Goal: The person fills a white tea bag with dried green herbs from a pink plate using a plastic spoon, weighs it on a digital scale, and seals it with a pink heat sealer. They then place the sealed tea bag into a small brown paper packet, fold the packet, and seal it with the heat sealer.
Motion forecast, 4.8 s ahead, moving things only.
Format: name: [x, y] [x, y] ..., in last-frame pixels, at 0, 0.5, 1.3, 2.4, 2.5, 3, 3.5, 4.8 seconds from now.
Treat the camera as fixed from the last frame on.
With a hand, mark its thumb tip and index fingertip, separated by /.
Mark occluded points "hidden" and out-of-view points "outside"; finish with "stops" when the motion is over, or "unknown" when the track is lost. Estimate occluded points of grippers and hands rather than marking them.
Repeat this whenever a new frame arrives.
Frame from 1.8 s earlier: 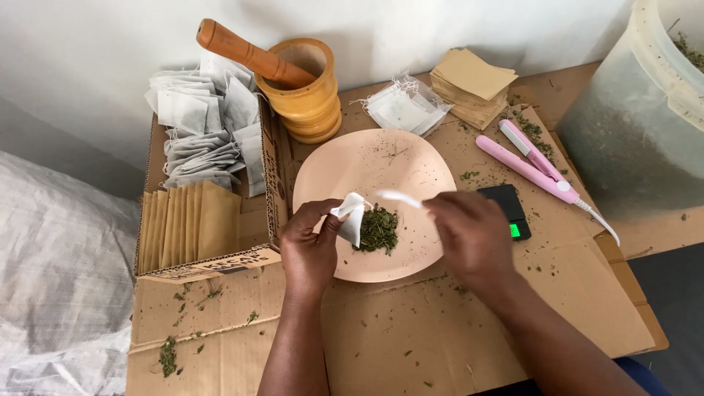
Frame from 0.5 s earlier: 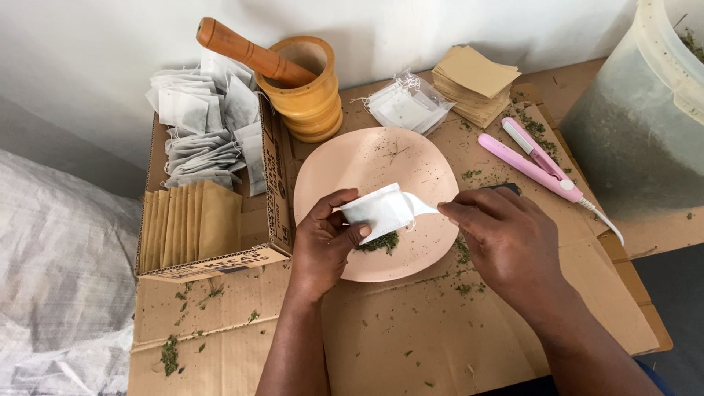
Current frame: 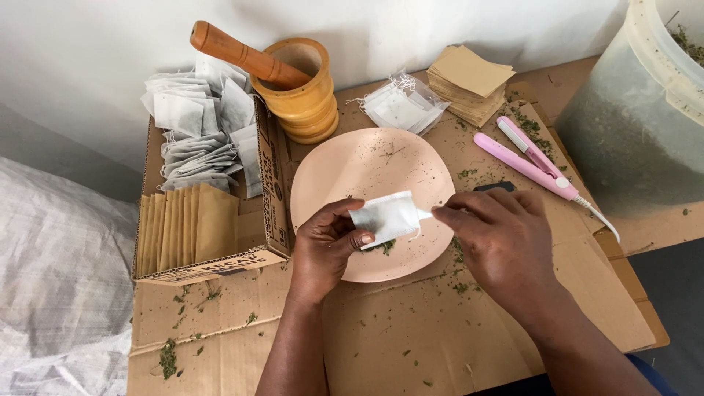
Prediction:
white tea bag: [386, 219] [389, 220] [369, 209] [379, 209] [391, 217] [396, 229] [382, 228] [506, 175]
white plastic spoon: [425, 215] [426, 219] [437, 204] [412, 214] stops
left hand: [374, 237]/[361, 206] [374, 235]/[367, 208] [356, 222]/[343, 196] [371, 217]/[368, 208] [384, 223]/[380, 213] [401, 238]/[398, 227] [386, 231]/[382, 231] [388, 232]/[387, 217]
right hand: [458, 220]/[432, 214] [452, 222]/[431, 216] [467, 207]/[450, 201] [416, 223]/[406, 213] [418, 224]/[414, 217] [414, 224]/[413, 226] [462, 200]/[452, 189] [525, 181]/[521, 168]

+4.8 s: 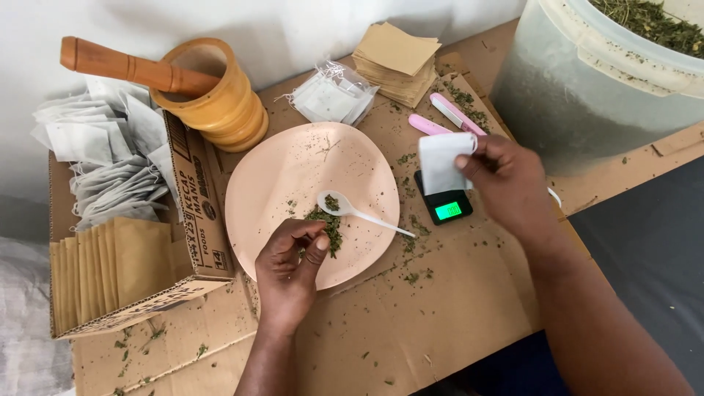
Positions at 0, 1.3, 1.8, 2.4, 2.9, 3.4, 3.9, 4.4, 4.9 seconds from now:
white tea bag: [444, 162] [441, 173] [441, 173] [441, 173] [440, 174] [411, 171] [329, 241] [277, 225] [279, 224]
left hand: [327, 242]/[324, 226] [328, 233]/[328, 224] [328, 234]/[328, 225] [329, 234]/[329, 225] [332, 235]/[330, 227] [344, 237]/[340, 221] [317, 242]/[311, 236] [270, 229]/[265, 225] [274, 229]/[269, 225]
right hand: [462, 165]/[458, 152] [489, 151]/[482, 146] [491, 150]/[485, 146] [491, 152]/[483, 147] [471, 176]/[462, 160] [434, 179]/[431, 156] [381, 232]/[370, 223] [472, 185]/[448, 180] [476, 187]/[446, 180]

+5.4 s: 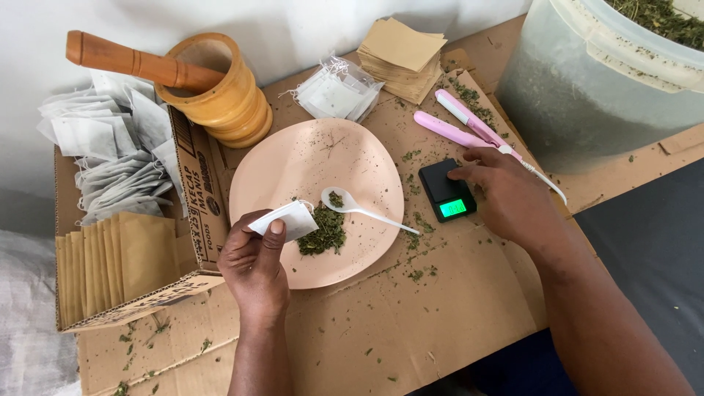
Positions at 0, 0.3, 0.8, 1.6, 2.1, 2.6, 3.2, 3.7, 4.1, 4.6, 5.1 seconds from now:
white tea bag: [286, 220] [288, 220] [290, 218] [291, 219] [292, 219] [306, 222] [369, 242] [448, 162] [442, 168] stops
left hand: [281, 222]/[277, 219] [281, 223]/[279, 219] [284, 223]/[283, 219] [286, 223]/[284, 222] [286, 224]/[284, 223] [300, 227]/[302, 223] [354, 260]/[347, 241] [339, 249]/[339, 230] stops
right hand: [479, 185]/[450, 178] [481, 184]/[451, 175] [480, 184]/[452, 177] [480, 195]/[462, 160] [477, 198]/[461, 162] [462, 184]/[454, 155] [391, 241]/[379, 230] [465, 172]/[462, 164] [463, 174]/[462, 160] [475, 164]/[476, 149] [475, 165]/[477, 153]

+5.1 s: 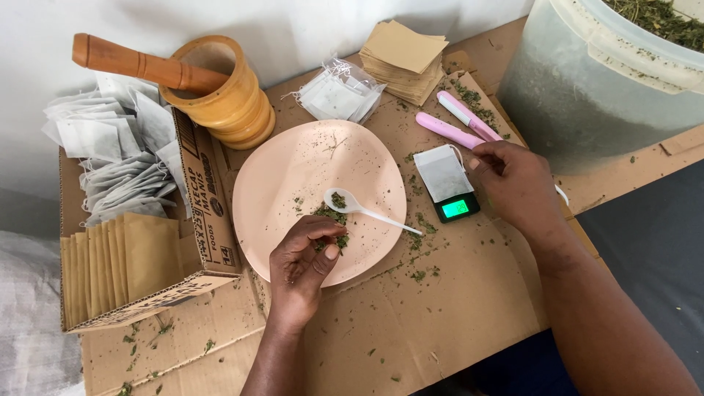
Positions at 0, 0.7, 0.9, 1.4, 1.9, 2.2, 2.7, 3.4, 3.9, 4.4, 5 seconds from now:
white tea bag: [442, 173] [442, 173] [442, 173] [442, 173] [442, 173] [442, 173] [440, 175] [417, 162] [333, 228] [288, 216] [290, 218]
left hand: [340, 249]/[340, 233] [340, 250]/[340, 233] [340, 251]/[341, 234] [339, 250]/[339, 232] [341, 251]/[340, 233] [340, 252]/[340, 234] [341, 252]/[341, 234] [338, 246]/[336, 225] [324, 237]/[320, 223] [276, 218]/[280, 219] [273, 220]/[283, 224]
right hand: [477, 167]/[478, 155] [478, 169]/[478, 155] [477, 168]/[478, 155] [475, 167]/[476, 156] [474, 167]/[475, 155] [474, 168]/[475, 156] [459, 161]/[453, 155] [451, 164]/[435, 154] [367, 257]/[343, 219] [383, 222]/[371, 211] [380, 213]/[367, 207]

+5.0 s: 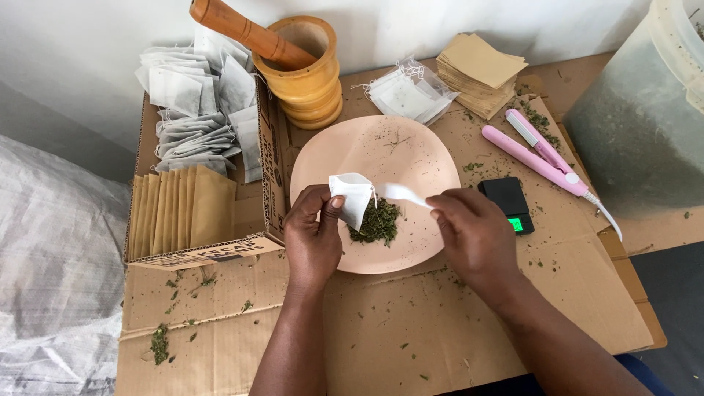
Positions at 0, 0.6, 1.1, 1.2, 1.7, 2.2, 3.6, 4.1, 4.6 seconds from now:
white tea bag: [352, 198] [380, 216] [390, 208] [395, 206] [403, 216] [401, 216] [403, 214] [403, 213] [386, 206]
white plastic spoon: [416, 199] [430, 209] [439, 206] [441, 206] [440, 218] [440, 219] [442, 218] [444, 218] [446, 206]
left hand: [340, 195]/[347, 201] [372, 211]/[370, 215] [373, 216]/[366, 178] [376, 217]/[365, 180] [376, 221]/[376, 207] [374, 216]/[377, 204] [377, 223]/[377, 202] [378, 223]/[379, 202] [363, 214]/[366, 193]
right hand: [437, 209]/[427, 200] [466, 217]/[443, 210] [474, 218]/[453, 208] [476, 216]/[454, 207] [463, 221]/[445, 215] [458, 220]/[446, 219] [460, 219]/[444, 217] [462, 218]/[445, 215] [472, 217]/[462, 203]

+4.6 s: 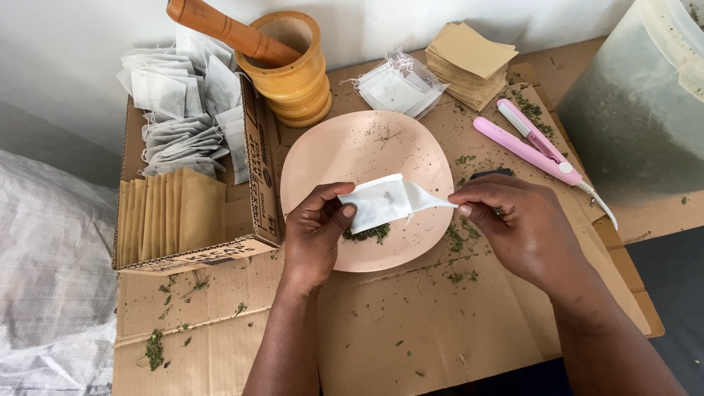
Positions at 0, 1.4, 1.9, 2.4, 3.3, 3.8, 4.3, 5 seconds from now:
white tea bag: [376, 202] [354, 189] [357, 178] [407, 202] [366, 204] [368, 204] stops
white plastic spoon: [436, 201] [445, 189] [413, 203] [424, 206] stops
left hand: [352, 211]/[354, 191] [332, 203]/[327, 176] [343, 204]/[338, 173] [396, 229]/[393, 200] [357, 208]/[357, 198] [359, 209]/[359, 198] [361, 210]/[361, 199] [363, 209]/[365, 198]
right hand: [462, 212]/[452, 197] [471, 201]/[460, 188] [431, 210]/[419, 200] [430, 208]/[427, 205] [532, 205]/[504, 189] [537, 206]/[506, 187] [540, 210]/[505, 190] [557, 175]/[547, 154]

